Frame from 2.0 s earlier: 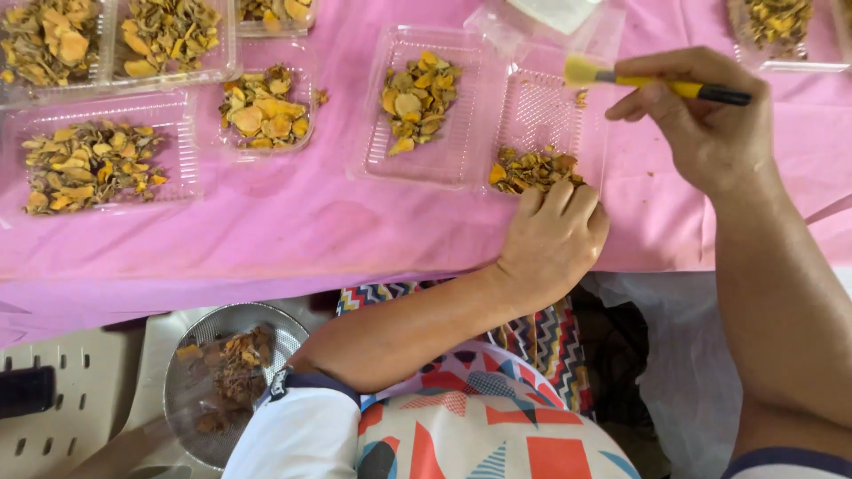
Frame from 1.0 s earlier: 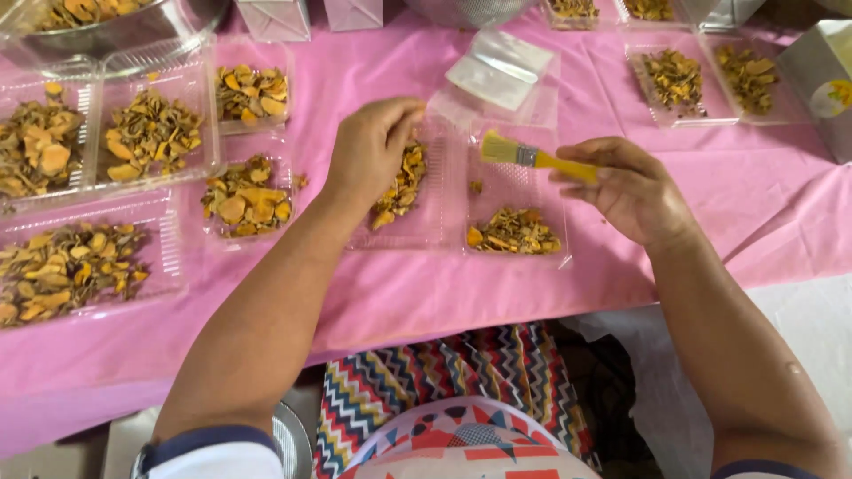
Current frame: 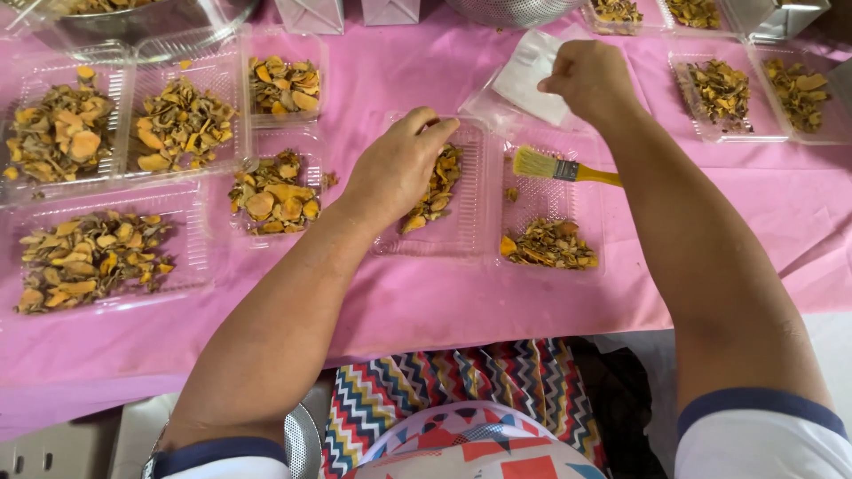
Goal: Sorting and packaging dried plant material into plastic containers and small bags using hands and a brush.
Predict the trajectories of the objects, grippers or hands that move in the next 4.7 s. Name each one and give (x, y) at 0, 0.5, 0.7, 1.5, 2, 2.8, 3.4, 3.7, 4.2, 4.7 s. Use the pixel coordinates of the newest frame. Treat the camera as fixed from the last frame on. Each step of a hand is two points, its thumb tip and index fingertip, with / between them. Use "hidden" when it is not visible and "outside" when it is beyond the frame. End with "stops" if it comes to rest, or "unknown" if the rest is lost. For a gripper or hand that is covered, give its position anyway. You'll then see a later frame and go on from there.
small clear plastic bag: (526, 87) (510, 51) (493, 79) (479, 109) (492, 169) (524, 114) (479, 140) (481, 154) (471, 160) (485, 161)
left hand: (429, 147)/(455, 122) (474, 146)/(423, 58) (475, 146)/(423, 47) (460, 126)/(449, 136) (502, 229)/(510, 110) (468, 130)/(404, 52) (458, 179)/(440, 59) (505, 158)/(467, 77) (502, 169)/(434, 72) (510, 225)/(449, 75)
right hand: (538, 87)/(556, 87) (568, 71)/(554, 48) (526, 96)/(517, 89) (509, 93)/(499, 96) (510, 197)/(490, 192) (556, 70)/(588, 106) (521, 123)/(528, 91) (487, 157)/(504, 119) (483, 200)/(466, 152) (508, 196)/(483, 189)

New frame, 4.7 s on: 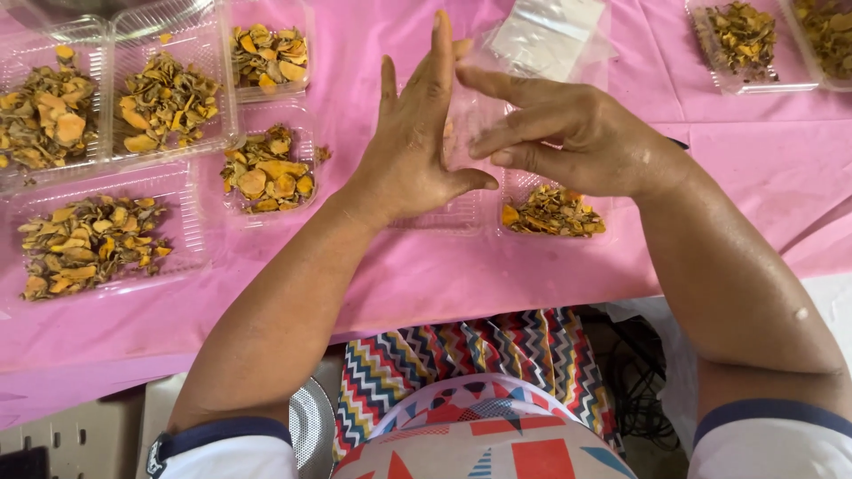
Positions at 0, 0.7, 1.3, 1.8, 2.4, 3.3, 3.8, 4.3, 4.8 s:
small clear plastic bag: (473, 120) (477, 118) (490, 129) (484, 145) (488, 150) (495, 141) (492, 121) (487, 116) (480, 129)
bunch of dried yellow plant slices: hidden hidden hidden (548, 210) (550, 178) (571, 92) (540, 92) (529, 99) (490, 118)
left hand: (506, 190)/(429, 27) (498, 192)/(434, 25) (481, 192)/(469, 49) (478, 200)/(481, 61) (475, 203)/(490, 78) (493, 202)/(480, 68) (507, 176)/(439, 45) (514, 171)/(439, 45) (511, 168)/(443, 43)
right hand: (497, 157)/(470, 150) (525, 154)/(500, 153) (574, 208)/(549, 176) (553, 218)/(522, 192) (550, 186)/(535, 167) (588, 91)/(602, 61) (543, 101)/(563, 65) (533, 104)/(547, 73) (498, 122)/(509, 97)

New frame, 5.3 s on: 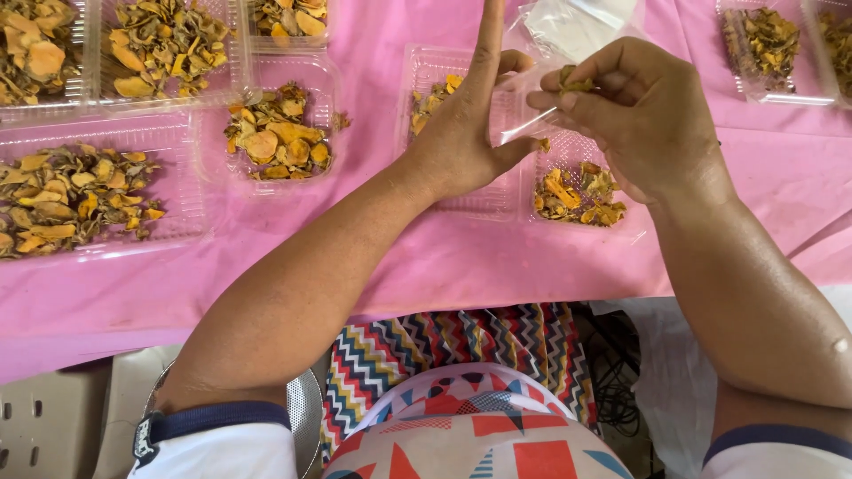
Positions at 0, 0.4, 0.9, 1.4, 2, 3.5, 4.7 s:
bunch of dried yellow plant slices: (572, 82) (559, 107) hidden hidden hidden hidden (482, 118)
left hand: (533, 141)/outside (553, 146)/(499, 8) (545, 155)/(498, 14) (545, 151)/(490, 10) (543, 154)/(489, 15) (543, 197)/(516, 30) (529, 142)/outside
right hand: (560, 104)/(573, 85) (570, 104)/(545, 103) (581, 88)/(565, 67) (613, 77)/(577, 70) (624, 57)/(603, 47) (574, 112)/(563, 115) (454, 224)/(449, 221)

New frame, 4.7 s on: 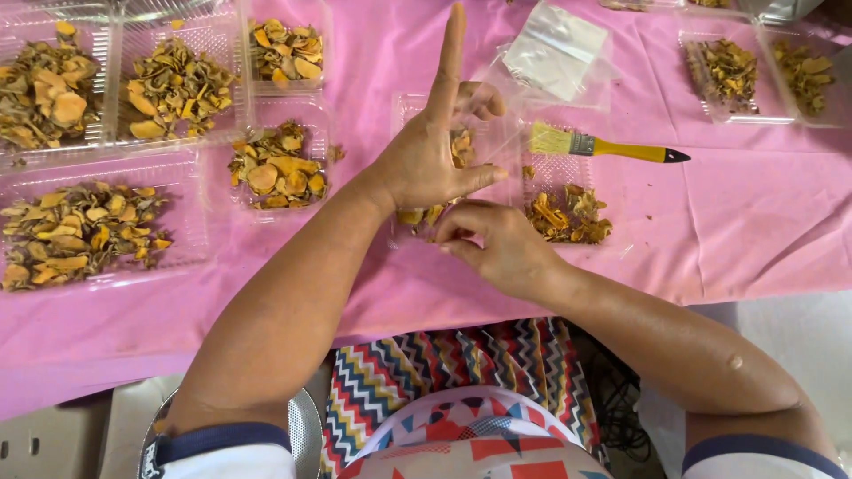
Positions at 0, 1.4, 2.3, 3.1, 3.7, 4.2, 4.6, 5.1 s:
small clear plastic bag: (482, 136) (494, 149) (502, 160) (511, 154) (498, 157) (500, 163) (498, 161) (486, 163)
bunch of dried yellow plant slices: (461, 149) (484, 171) (483, 181) (487, 183) (487, 188) (486, 189) hidden hidden
bunch of dried yellow plant slices: hidden hidden (575, 195) (572, 114) (545, 130) (536, 144) hidden hidden
left hand: (507, 169)/(451, 21) (524, 203)/(481, 59) (512, 199)/(481, 57) (509, 200)/(524, 101) (508, 199)/(486, 58) (510, 197)/(486, 72) (516, 198)/(491, 71) (502, 144)/(501, 82)
right hand: (442, 247)/(437, 245) (534, 146)/(536, 158) (588, 203)/(559, 189) (566, 113)/(587, 102) (547, 130)/(559, 125) (537, 158)/(547, 156) (534, 153)/(539, 157) (542, 160)/(547, 150)

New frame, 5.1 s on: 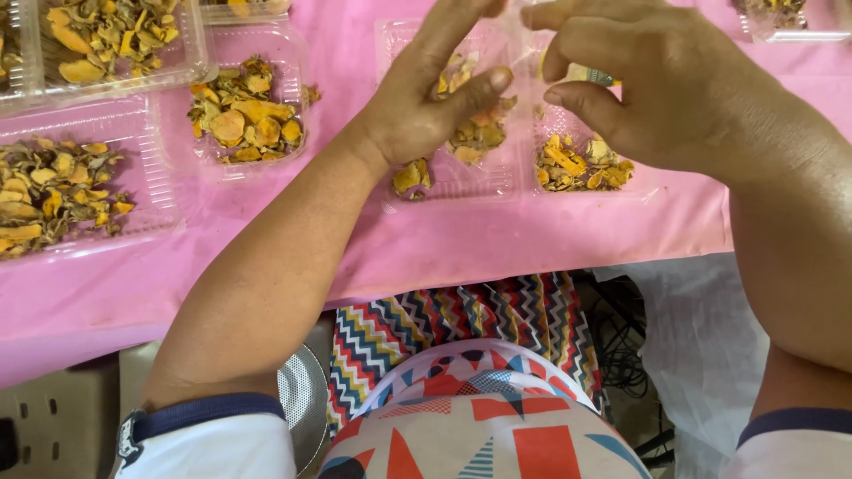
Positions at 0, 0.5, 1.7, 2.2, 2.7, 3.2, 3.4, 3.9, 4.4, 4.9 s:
small clear plastic bag: (486, 100) (502, 91) (552, 136) (574, 123) (568, 129) (554, 115) (557, 111) (553, 112) (547, 112) (541, 110)
bunch of dried yellow plant slices: hidden hidden (573, 166) (646, 72) (626, 80) hidden hidden hidden hidden hidden
bunch of dried yellow plant slices: hidden hidden hidden hidden hidden hidden hidden (587, 159) (677, 8) hidden
left hand: (506, 75)/outside (512, 52)/(527, 61) (568, 84)/(562, 89) (568, 77)/(567, 101) (555, 62)/(567, 87) (499, 38)/(535, 70) (509, 50)/(536, 83) (518, 45)/(531, 80) (551, 64)/(549, 76) (527, 52)/(524, 55)
right hand: (553, 93)/(560, 80) (569, 78)/(561, 61) (560, 150)/(540, 159) (653, 85)/(653, 57) (614, 79)/(609, 76) (642, 115)/(626, 104) (609, 181)/(566, 135) (580, 161)/(580, 151) (670, 10)/outside (630, 24)/(615, 26)

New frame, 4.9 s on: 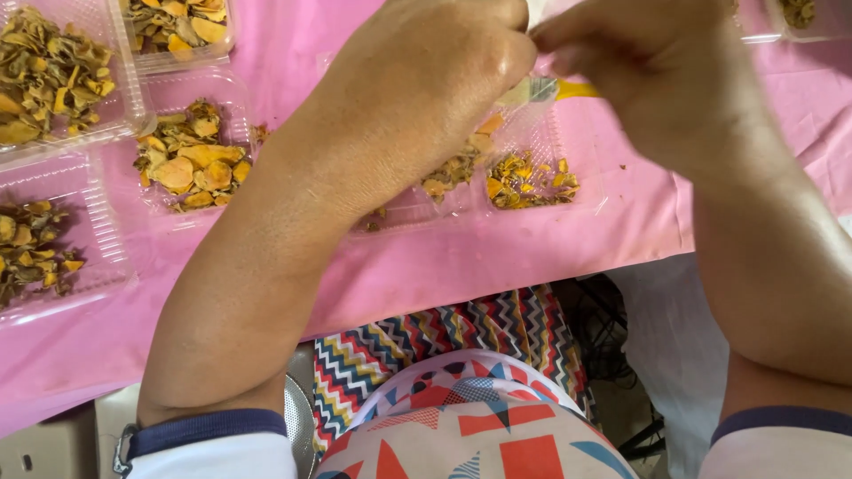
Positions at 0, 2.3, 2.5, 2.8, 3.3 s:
right hand: (565, 51)/(550, 54) (603, 123)/(594, 99) (581, 184)/(549, 154) (584, 166)/(562, 168) (569, 179)/(561, 182)

